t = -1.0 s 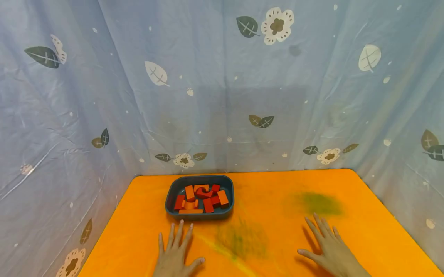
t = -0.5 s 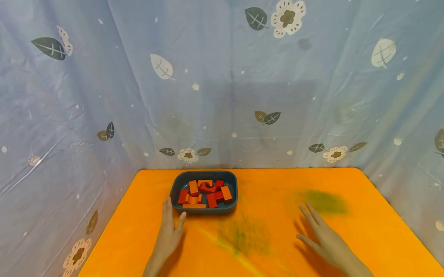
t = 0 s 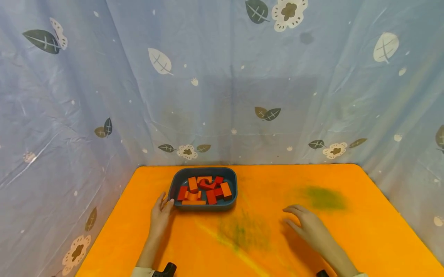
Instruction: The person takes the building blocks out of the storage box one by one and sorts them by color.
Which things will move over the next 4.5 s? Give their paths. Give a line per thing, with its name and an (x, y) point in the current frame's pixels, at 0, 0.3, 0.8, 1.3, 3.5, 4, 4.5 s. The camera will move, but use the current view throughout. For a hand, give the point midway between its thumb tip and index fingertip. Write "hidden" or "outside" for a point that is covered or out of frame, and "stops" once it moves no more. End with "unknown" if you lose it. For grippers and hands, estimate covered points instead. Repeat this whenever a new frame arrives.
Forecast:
small red cube: (219, 180) (219, 180) (219, 180) (217, 179) hidden hidden (249, 181)
right hand: (284, 217) (257, 203) (226, 186) (216, 181) unknown

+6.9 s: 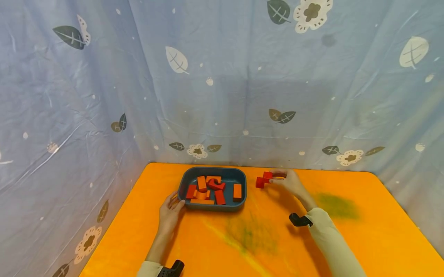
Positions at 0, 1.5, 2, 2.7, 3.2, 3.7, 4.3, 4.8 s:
thick red rectangular block: (220, 197) (220, 197) (219, 198) (223, 198) (226, 192) (255, 180) (289, 187) (288, 187)

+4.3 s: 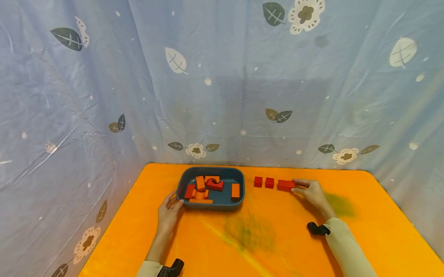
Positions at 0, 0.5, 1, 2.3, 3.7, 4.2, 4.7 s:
red arch block: (214, 185) (214, 185) (214, 185) (216, 183) hidden hidden (302, 189)
right hand: (294, 184) (288, 179) (239, 174) (222, 182) unknown

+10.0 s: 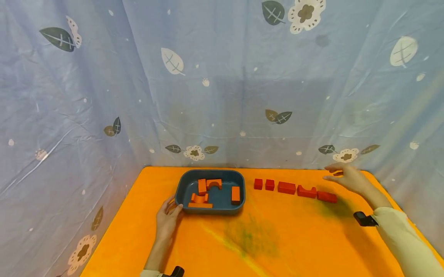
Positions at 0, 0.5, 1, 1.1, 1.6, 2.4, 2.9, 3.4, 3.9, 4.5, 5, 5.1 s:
orange rectangular block: (235, 194) (235, 194) (234, 195) (232, 196) (228, 192) (266, 201) stops
orange arch block: (214, 183) (214, 183) (214, 183) (214, 183) (214, 183) (214, 183) (214, 183) (214, 183) (212, 183) (220, 183) (232, 178) (245, 179)

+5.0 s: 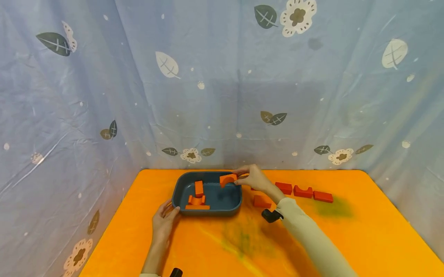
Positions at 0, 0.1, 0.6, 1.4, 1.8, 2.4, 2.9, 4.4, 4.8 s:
orange arch block: (228, 179) (242, 180) (284, 194) (284, 202) stops
long orange plank block: (198, 207) (198, 207) (198, 207) (198, 207) (198, 207) (197, 208) (204, 204) hidden (310, 207)
right hand: (235, 179) (249, 180) (291, 197) (276, 188) (226, 197) (207, 210) (211, 202) unknown

